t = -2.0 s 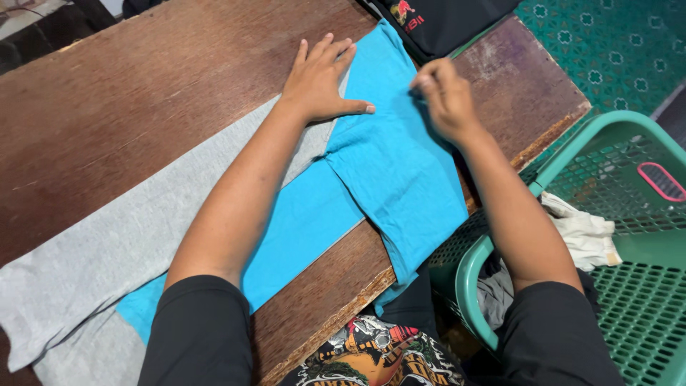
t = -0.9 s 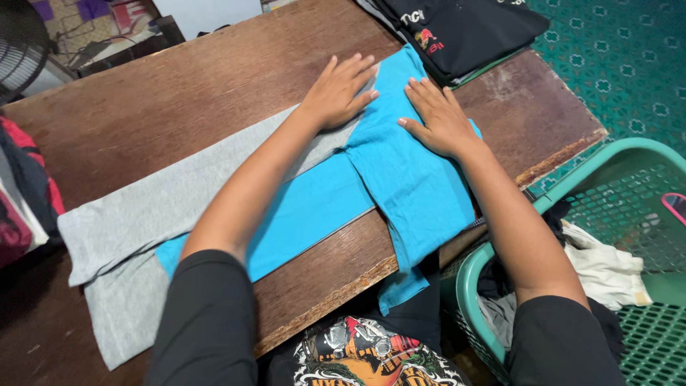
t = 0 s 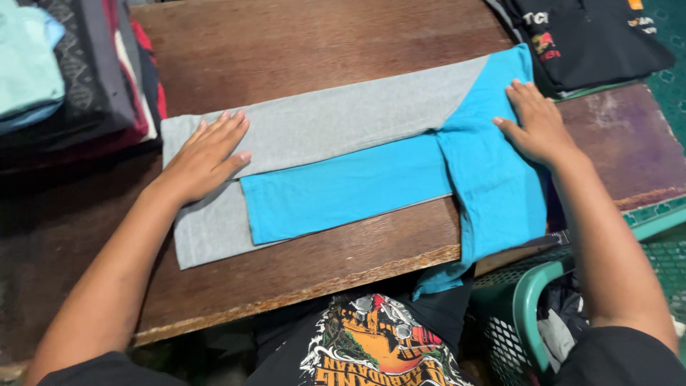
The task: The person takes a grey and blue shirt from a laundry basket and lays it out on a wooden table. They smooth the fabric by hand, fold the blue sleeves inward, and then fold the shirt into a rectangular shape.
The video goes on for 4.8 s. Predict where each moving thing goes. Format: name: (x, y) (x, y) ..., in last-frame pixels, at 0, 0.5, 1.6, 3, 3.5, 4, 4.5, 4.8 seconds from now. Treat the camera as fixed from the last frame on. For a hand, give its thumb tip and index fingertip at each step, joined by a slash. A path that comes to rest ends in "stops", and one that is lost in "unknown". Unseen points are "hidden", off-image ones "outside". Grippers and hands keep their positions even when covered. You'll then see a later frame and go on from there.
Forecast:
grey and blue long-sleeved shirt: (370, 155) (370, 155) (370, 155) (370, 155) (370, 155) (374, 147) (384, 154) (397, 154)
left hand: (250, 158)/(247, 119) (248, 171)/(220, 120) (260, 159)/(243, 119) (259, 167)/(245, 128) (284, 156)/(279, 129) (479, 158)/(474, 141) (513, 169)/(490, 153) (531, 180)/(502, 178)
right hand: (497, 122)/(510, 88) (321, 139)/(312, 113) (289, 164)/(286, 115) (290, 166)/(288, 114) (411, 133)/(406, 104) (546, 201)/(564, 211) (551, 208)/(560, 220) (555, 141)/(542, 146)

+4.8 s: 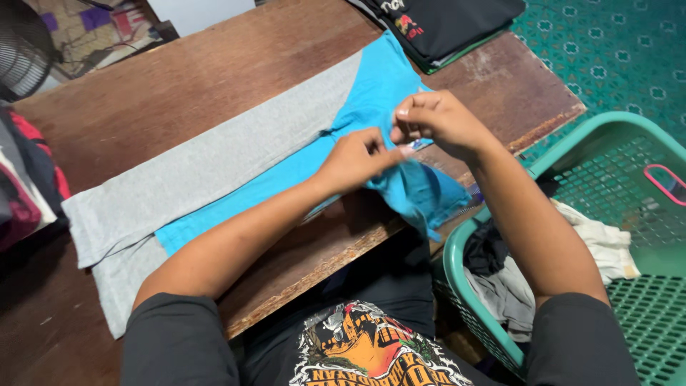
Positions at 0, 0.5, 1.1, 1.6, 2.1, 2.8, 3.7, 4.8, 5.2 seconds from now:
grey and blue long-sleeved shirt: (287, 166) (281, 178) (283, 182) (279, 178) (284, 175) (292, 172) (291, 175) stops
left hand: (398, 154)/(379, 159) (282, 126)/(270, 99) (318, 144)/(325, 123) (277, 123)/(277, 109) (214, 134)/(213, 132) (181, 146)/(188, 130) (157, 164)/(151, 169) (115, 177)/(119, 172) (136, 169)/(134, 164)
right hand: (404, 113)/(398, 121) (396, 65)/(380, 51) (386, 70)/(383, 65) (390, 66)/(387, 65) (386, 66)/(378, 58) (373, 50)/(376, 52) (370, 60)/(370, 59) stops

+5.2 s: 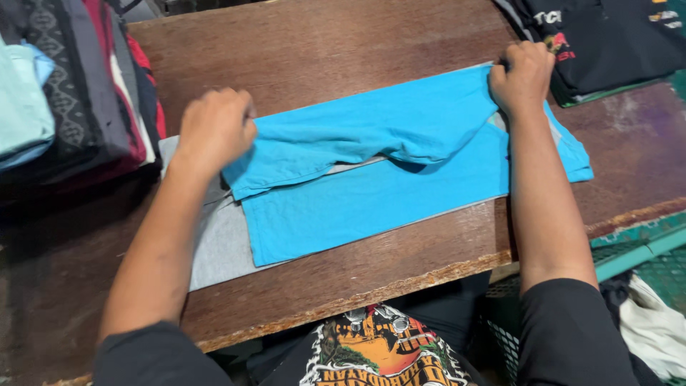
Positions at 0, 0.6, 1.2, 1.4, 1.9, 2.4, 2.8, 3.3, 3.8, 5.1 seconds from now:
grey and blue long-sleeved shirt: (375, 166) (369, 164) (374, 167) (379, 167) (372, 167) (377, 166) (383, 165) (390, 167) (389, 168) (372, 163)
left hand: (248, 124)/(246, 119) (269, 183)/(260, 175) (254, 193)/(254, 182) (257, 175)/(255, 153) (234, 152)/(231, 129) (217, 121)/(218, 116) (235, 151)/(213, 145) (237, 163)/(228, 151) (236, 173)/(226, 162) (395, 164)/(400, 109)
right hand: (503, 69)/(503, 69) (431, 162)/(436, 142) (457, 146)/(448, 128) (456, 151)/(443, 133) (446, 170)/(435, 132) (451, 168)/(421, 138) (458, 167)/(422, 137) (458, 169)/(423, 139) (458, 168)/(423, 140) (536, 68)/(527, 50)

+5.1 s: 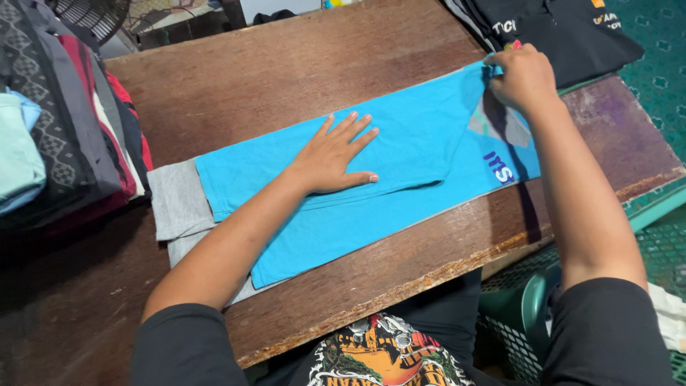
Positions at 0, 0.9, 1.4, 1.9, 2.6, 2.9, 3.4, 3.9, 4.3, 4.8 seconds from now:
left hand: (376, 182)/(375, 130) (376, 185)/(375, 131) (375, 186)/(373, 131) (375, 187)/(374, 131) (373, 187)/(372, 131) (373, 188)/(370, 129) (374, 189)/(365, 125) (374, 189)/(365, 125) (368, 187)/(358, 125) (286, 189)/(266, 141)
right hand: (496, 81)/(486, 65) (476, 64)/(482, 63) (409, 131)/(416, 92) (448, 107)/(461, 73) (417, 136)/(418, 102) (416, 137)/(417, 104) (398, 153)/(399, 113) stops

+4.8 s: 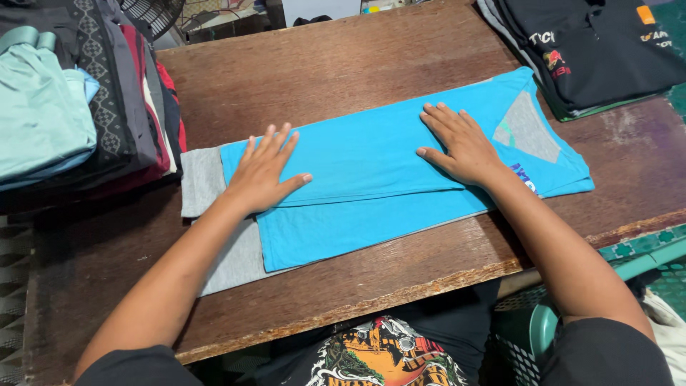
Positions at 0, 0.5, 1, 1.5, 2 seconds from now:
left hand: (309, 179)/(294, 132) (301, 181)/(283, 134) (303, 190)/(291, 142) (308, 211)/(288, 137) (307, 211)/(287, 137)
right hand: (419, 153)/(424, 114) (421, 153)/(424, 114) (394, 154)/(399, 115) (314, 184)/(313, 136) (437, 121)/(451, 84)

